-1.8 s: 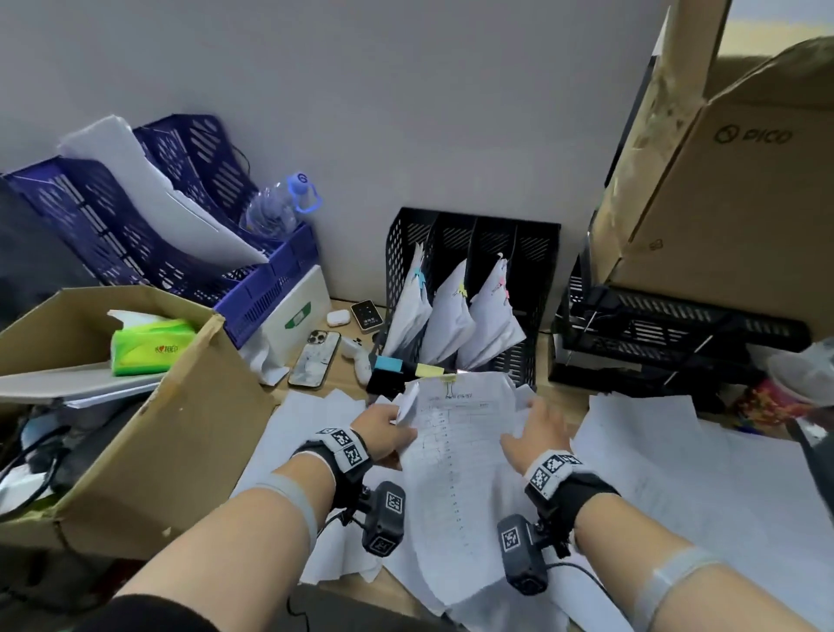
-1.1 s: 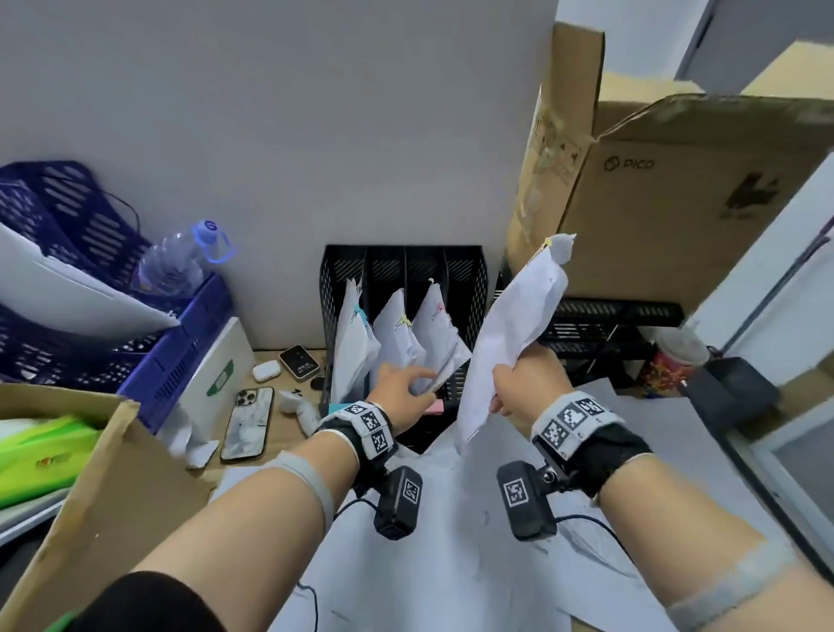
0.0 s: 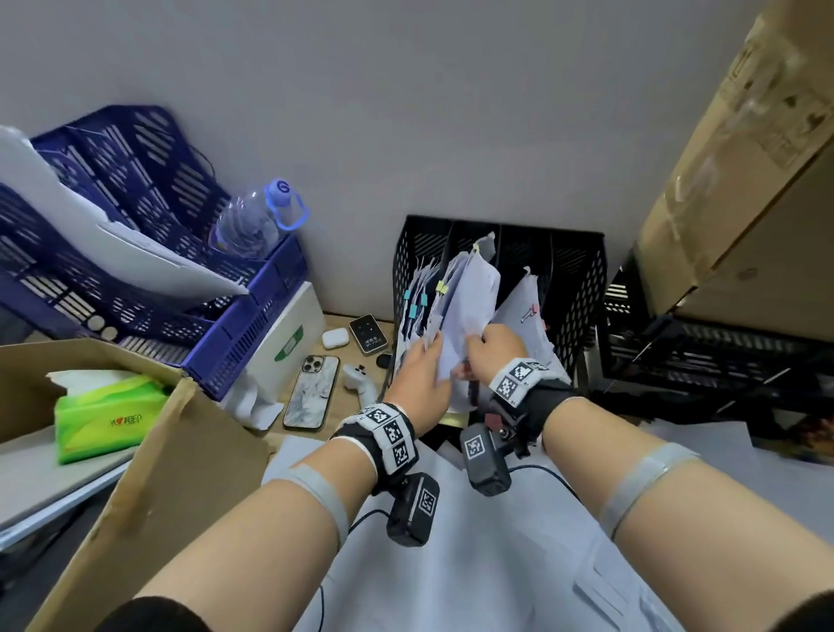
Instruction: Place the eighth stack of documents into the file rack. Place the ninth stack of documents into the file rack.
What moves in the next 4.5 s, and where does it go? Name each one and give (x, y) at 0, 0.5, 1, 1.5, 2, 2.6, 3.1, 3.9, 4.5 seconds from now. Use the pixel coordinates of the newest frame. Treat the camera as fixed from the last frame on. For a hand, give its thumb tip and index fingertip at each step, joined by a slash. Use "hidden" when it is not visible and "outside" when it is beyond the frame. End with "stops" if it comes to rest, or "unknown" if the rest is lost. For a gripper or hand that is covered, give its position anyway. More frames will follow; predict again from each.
document stack with yellow clip: (469, 310) (483, 347) hidden hidden hidden hidden hidden hidden hidden
document stack with pink clip: (645, 609) (708, 623) outside outside outside (562, 610) (488, 546) (656, 383) (570, 291)
left hand: (449, 377)/(437, 333) (497, 411)/(497, 381) (639, 586)/(636, 568) (670, 607)/(651, 584) (623, 567)/(627, 565) (472, 536)/(458, 521) (428, 484)/(443, 490) (529, 431)/(551, 409) (488, 374)/(491, 349)
right hand: (472, 338)/(471, 361) (504, 435)/(495, 439) outside/(742, 627) outside (740, 558)/(725, 529) (595, 518)/(593, 524) (497, 507)/(534, 482) (687, 430)/(670, 416) (584, 335)/(574, 336)

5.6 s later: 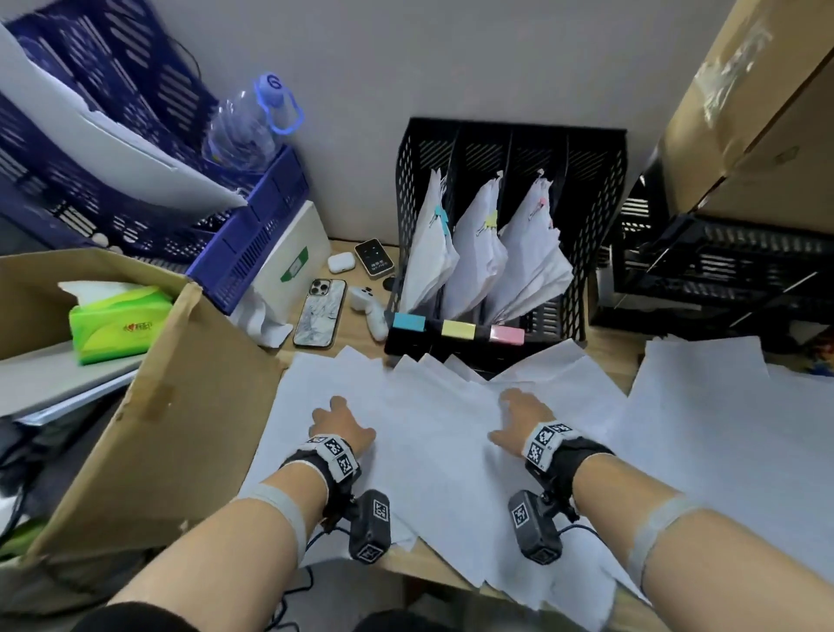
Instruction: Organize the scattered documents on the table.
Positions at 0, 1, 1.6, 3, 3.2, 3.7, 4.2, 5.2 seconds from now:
stack of loose white sheets: (430, 450) (415, 443) (381, 457) (374, 456) (371, 456) (343, 322) (355, 372) (580, 422)
left hand: (368, 432)/(343, 408) (301, 480)/(305, 453) (293, 469)/(284, 452) (325, 460)/(321, 471) (311, 454)/(312, 451) (248, 362)/(242, 347) (306, 402)/(275, 379) (547, 421)/(549, 403)
right hand: (488, 436)/(506, 402) (447, 419)/(447, 419) (417, 445)/(423, 445) (397, 412)/(396, 391) (387, 410)/(393, 388) (370, 353)/(367, 323) (389, 399)/(384, 381) (657, 490)/(651, 462)

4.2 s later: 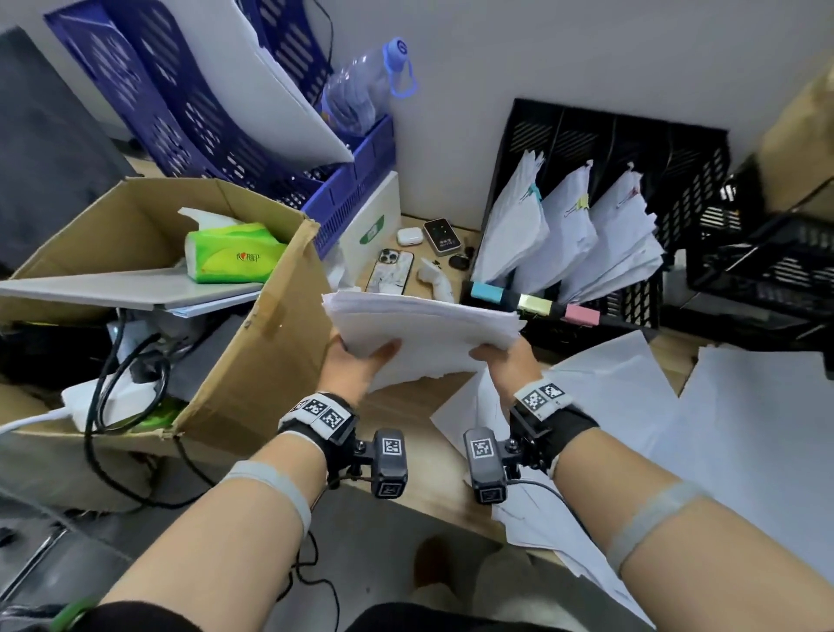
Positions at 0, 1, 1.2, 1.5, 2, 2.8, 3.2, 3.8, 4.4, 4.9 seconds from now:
stack of loose white sheets: (420, 336) (670, 410) (749, 474) (803, 514) (768, 485) (754, 488) (768, 490) (718, 443) (769, 401) outside
left hand: (400, 343)/(366, 321) (634, 387)/(633, 373) (693, 432)/(688, 432) (698, 454)/(678, 421) (726, 468)/(685, 447) (702, 452)/(673, 448) (730, 458)/(714, 447) (676, 423)/(673, 406) (705, 398)/(714, 387) outside/(804, 365)
right hand: (475, 352)/(471, 335) (739, 465)/(731, 440) outside/(822, 517) outside outside outside outside (780, 469)/(795, 469) (820, 436)/(819, 422) outside

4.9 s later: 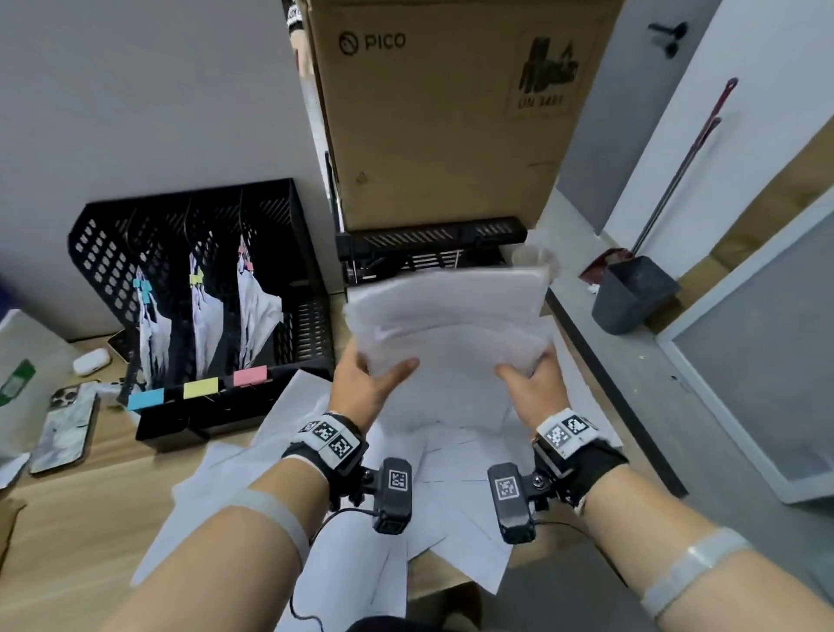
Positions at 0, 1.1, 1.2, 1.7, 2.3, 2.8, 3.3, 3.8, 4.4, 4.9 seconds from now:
stack of loose white sheets: (450, 345) (456, 342) (453, 342) (463, 336) (405, 273) (460, 266) (480, 283) (486, 346) (414, 410) (362, 535)
left hand: (417, 359)/(387, 348) (433, 339)/(424, 322) (432, 339)/(422, 321) (430, 345)/(424, 323) (359, 269)/(363, 274) (411, 237)/(403, 240) (439, 267)/(416, 246) (455, 350)/(449, 343) (348, 410)/(339, 413) (282, 503)/(281, 480)
right hand: (498, 367)/(514, 339) (527, 263)/(523, 276) (523, 258)/(517, 260) (526, 239)/(520, 241) (657, 161)/(664, 176) (558, 190)/(544, 204) (530, 289)/(541, 273) (523, 371)/(524, 369) (457, 402)/(454, 398) (412, 537)/(416, 538)

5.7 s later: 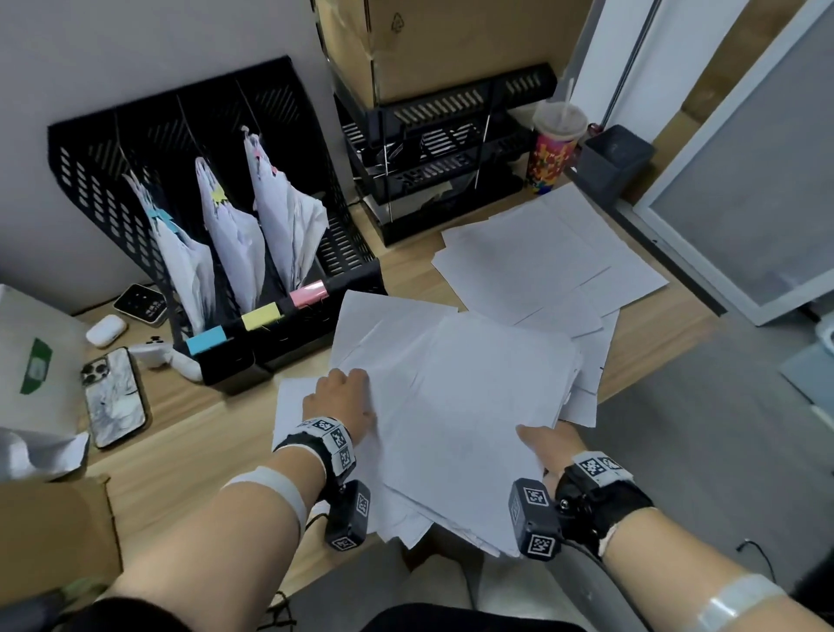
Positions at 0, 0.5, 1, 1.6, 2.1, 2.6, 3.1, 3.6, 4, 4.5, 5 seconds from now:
stack of loose white sheets: (476, 424) (490, 417) (445, 421) (419, 371) (389, 309) (388, 341) (403, 330) (414, 319) (410, 306) (407, 417) (400, 415)
left hand: (369, 411)/(363, 383) (392, 403)/(376, 397) (367, 390)/(342, 373) (352, 376)/(349, 369) (329, 329)/(312, 315) (354, 333)/(324, 306) (353, 318)/(318, 296) (386, 338)/(350, 308) (344, 312)/(341, 291) (330, 440)/(329, 410) (354, 434)/(337, 427)
right hand: (518, 432)/(526, 434) (522, 420)/(533, 432) (489, 430)/(499, 440) (475, 414)/(498, 400) (459, 323)/(458, 307) (449, 345)/(450, 301) (460, 331)/(471, 294) (466, 345)/(465, 331) (449, 320)/(453, 324) (462, 415)/(465, 422) (440, 415)/(446, 404)

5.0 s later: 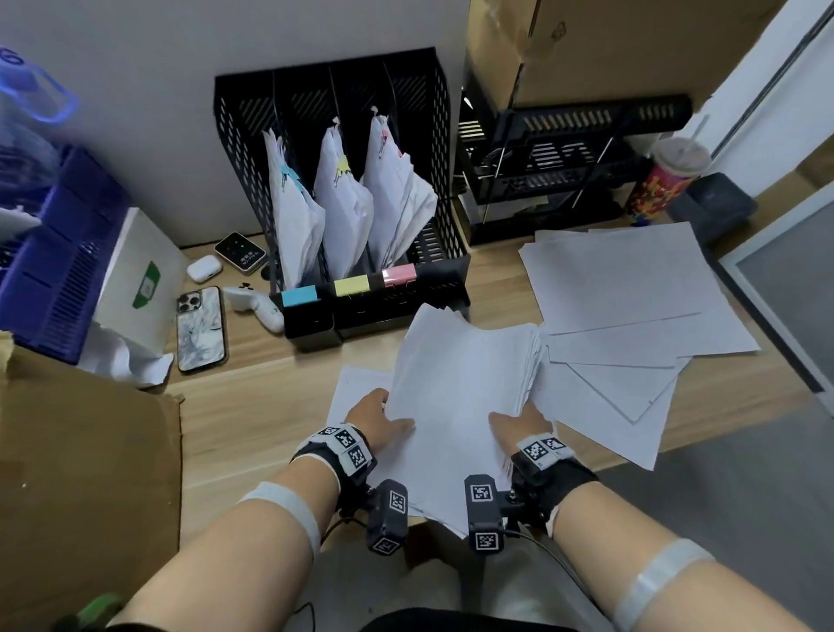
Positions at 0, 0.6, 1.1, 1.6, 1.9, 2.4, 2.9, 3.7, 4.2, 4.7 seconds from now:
stack of loose white sheets: (459, 410) (484, 396) (514, 347) (515, 415) (509, 408) (441, 437) (437, 450) (430, 283) (468, 351) (586, 306)
left hand: (411, 418)/(394, 406) (420, 404)/(423, 397) (395, 415)/(391, 390) (452, 425)/(435, 397) (447, 410)/(421, 391) (373, 468)/(331, 454) (372, 468)/(328, 441) (392, 323)/(380, 306) (434, 355)/(425, 343) (524, 302)/(518, 294)
right hand: (501, 421)/(505, 412) (523, 387)/(529, 379) (559, 344)/(556, 338) (556, 403)/(543, 388) (559, 375)/(542, 370) (454, 376)/(449, 377) (466, 383)/(450, 371) (505, 302)/(499, 265) (520, 371)/(515, 356) (640, 327)/(639, 355)

